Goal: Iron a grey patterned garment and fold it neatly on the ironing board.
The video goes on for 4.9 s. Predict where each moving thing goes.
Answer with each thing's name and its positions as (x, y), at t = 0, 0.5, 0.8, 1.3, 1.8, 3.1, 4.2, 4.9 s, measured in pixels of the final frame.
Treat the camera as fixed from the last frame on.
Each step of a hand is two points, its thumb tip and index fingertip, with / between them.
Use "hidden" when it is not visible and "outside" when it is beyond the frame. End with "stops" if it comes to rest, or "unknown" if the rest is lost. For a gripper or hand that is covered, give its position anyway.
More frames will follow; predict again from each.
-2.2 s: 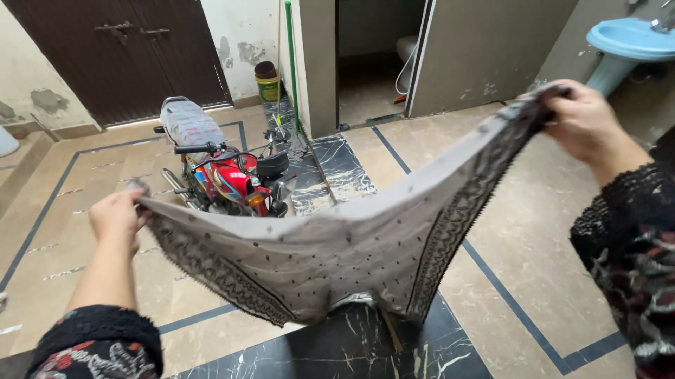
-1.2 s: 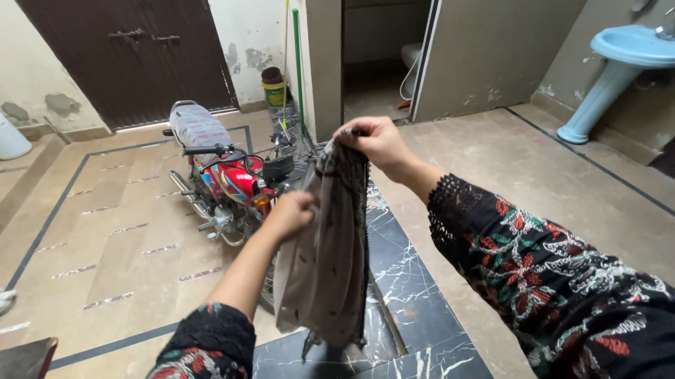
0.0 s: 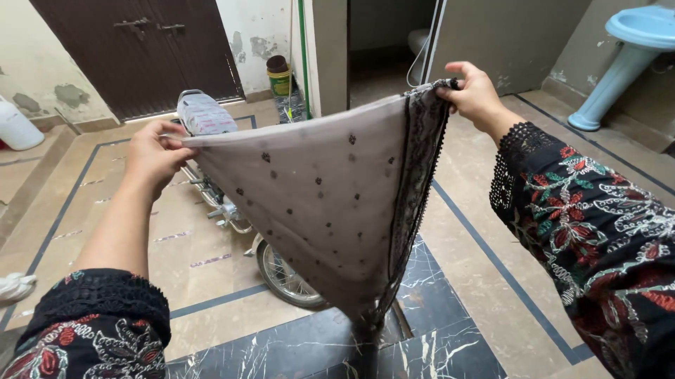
grey patterned scarf with black lace border: (332, 195) (307, 198) (283, 198) (250, 208) (228, 261) outside outside outside
left hand: (193, 151)/(186, 136) (152, 163)/(151, 161) (96, 196)/(93, 196) (89, 266)/(87, 263) outside unknown
right hand: (438, 89)/(439, 75) (408, 86)/(407, 90) (360, 71)/(361, 75) (321, 78)/(322, 82) (228, 84)/(225, 85) unknown

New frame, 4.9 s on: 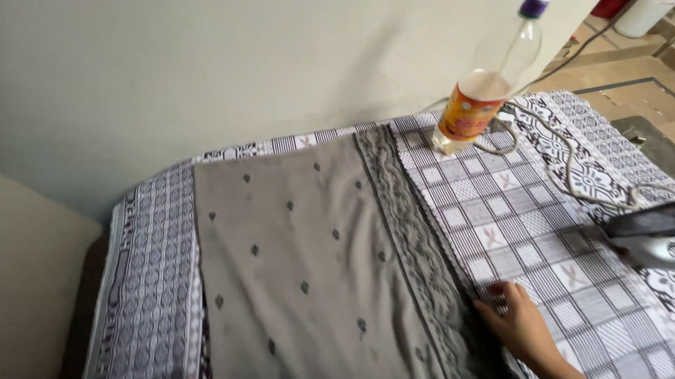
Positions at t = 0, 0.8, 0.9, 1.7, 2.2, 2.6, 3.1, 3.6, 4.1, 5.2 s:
grey patterned scarf with black lace border: (322, 274) (356, 343) (355, 349) outside outside outside outside outside hidden hidden
left hand: (245, 348)/(218, 330) outside outside outside outside outside unknown
right hand: (476, 300)/(488, 284) (516, 360)/(525, 352) (524, 360)/(533, 355) outside outside outside outside unknown

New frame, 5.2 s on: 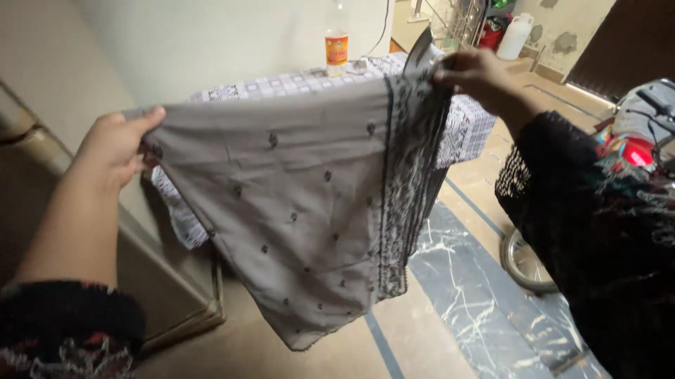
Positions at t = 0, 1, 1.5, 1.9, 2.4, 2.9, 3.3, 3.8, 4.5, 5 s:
grey patterned scarf with black lace border: (311, 200) (293, 128) (277, 119) (280, 135) (281, 132) (292, 147) (299, 152) (293, 149) stops
white and grey electric iron: (424, 51) (424, 51) (424, 51) (424, 51) (424, 51) (424, 51) (424, 51) (424, 51) (424, 51) (449, 76)
left hand: (161, 109)/(165, 114) (182, 60)/(183, 63) (191, 85)/(192, 89) (230, 116)/(218, 118) (285, 136)/(269, 125) (333, 170)/(326, 155) (337, 165)/(334, 151) (354, 155)/(346, 152) (369, 144)/(356, 131) (371, 147)/(358, 134)
right hand: (440, 73)/(436, 65) (369, 38)/(371, 33) (327, 62)/(319, 50) (319, 99)/(311, 87) (294, 130)/(299, 117) (376, 157)/(383, 153) (393, 156)/(398, 155) (378, 166)/(386, 148) (463, 77)/(474, 74) (484, 76)/(477, 86)

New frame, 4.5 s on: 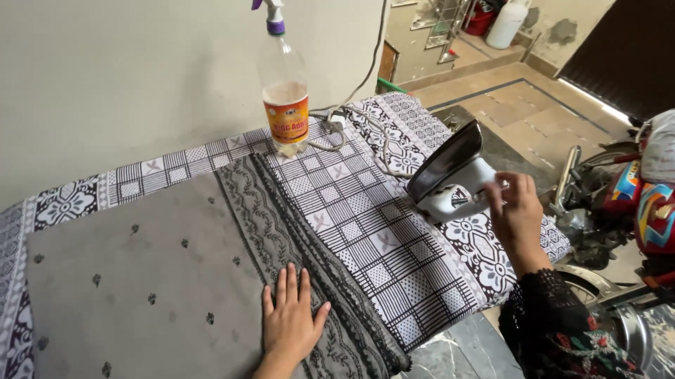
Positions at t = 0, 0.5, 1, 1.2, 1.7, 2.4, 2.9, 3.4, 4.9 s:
white and grey electric iron: (456, 177) (458, 175) (388, 263) (295, 311) (275, 254) (236, 366) (198, 218) (222, 354) (155, 247)
left hand: (327, 304)/(302, 268) (331, 305)/(306, 271) (228, 333)/(199, 307) (223, 333)/(189, 313) (213, 340)/(182, 316) (137, 375)/(109, 347) outside/(87, 353) outside/(89, 362) outside/(70, 372)
right hand: (485, 186)/(502, 177) (512, 171)/(495, 176) (372, 251)/(378, 254) (274, 304)/(290, 285) (247, 237)/(269, 228) (221, 372)/(236, 337) (170, 214)/(185, 190) (208, 375)/(203, 334) (122, 254)/(136, 230)

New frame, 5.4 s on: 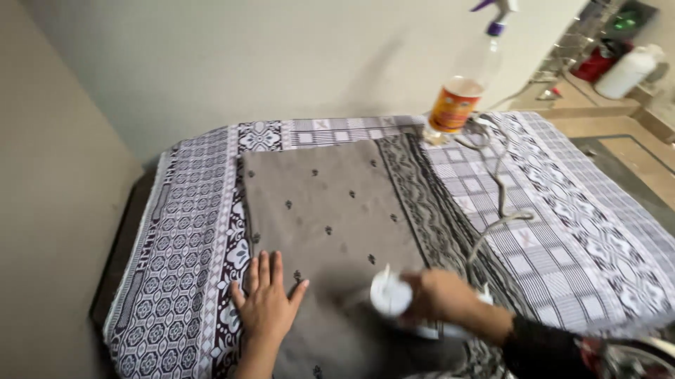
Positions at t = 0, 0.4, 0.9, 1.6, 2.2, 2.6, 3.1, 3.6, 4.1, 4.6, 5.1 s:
grey patterned scarf with black lace border: (353, 242) (353, 242) (353, 242) (353, 242) (353, 242) (353, 242) (353, 242) (357, 244) (353, 254) (345, 227) (354, 232)
white and grey electric iron: (417, 305) (487, 303) (413, 308) (420, 333) (528, 251) (549, 171) (598, 212) (586, 211) stops
left hand: (305, 282)/(275, 251) (311, 284)/(291, 251) (317, 360)/(300, 319) (330, 280)/(312, 251) (368, 276)/(355, 244) (368, 274)/(355, 241) (351, 247)/(330, 223) (283, 243)/(254, 236) (269, 230)/(259, 232) (260, 137)/(246, 138) (355, 271)/(334, 234)
right hand: (403, 317)/(399, 284) (464, 283)/(481, 274) (409, 303)/(410, 277) (399, 333)/(405, 307) (504, 243)/(518, 237) (547, 175)/(559, 173) (586, 238)/(594, 238) (455, 225)/(472, 208) (419, 204)/(433, 203) (402, 143)/(418, 129) (398, 250)/(412, 218)

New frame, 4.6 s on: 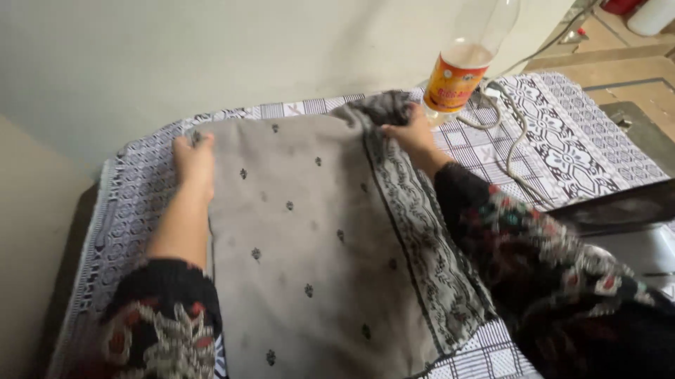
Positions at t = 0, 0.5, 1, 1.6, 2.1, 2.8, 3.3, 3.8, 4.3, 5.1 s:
white and grey electric iron: (622, 226) (622, 226) (622, 226) (441, 266) (345, 262) (486, 354) outside (486, 371) (512, 295) (580, 167)
left hand: (215, 140)/(200, 141) (334, 296)/(309, 253) (315, 321)/(295, 277) (262, 327)/(242, 296) (272, 332)/(241, 298) outside outside (387, 334)/(374, 296) (458, 317)/(431, 271) (469, 316)/(447, 266)
right hand: (387, 132)/(405, 114) (384, 265)/(400, 226) (604, 271)/outside (434, 253)/(451, 239) (329, 264)/(340, 243) (480, 355)/(481, 319) outside/(349, 373) (458, 361)/(472, 336) (486, 286)/(500, 268) (572, 168)/(587, 162)

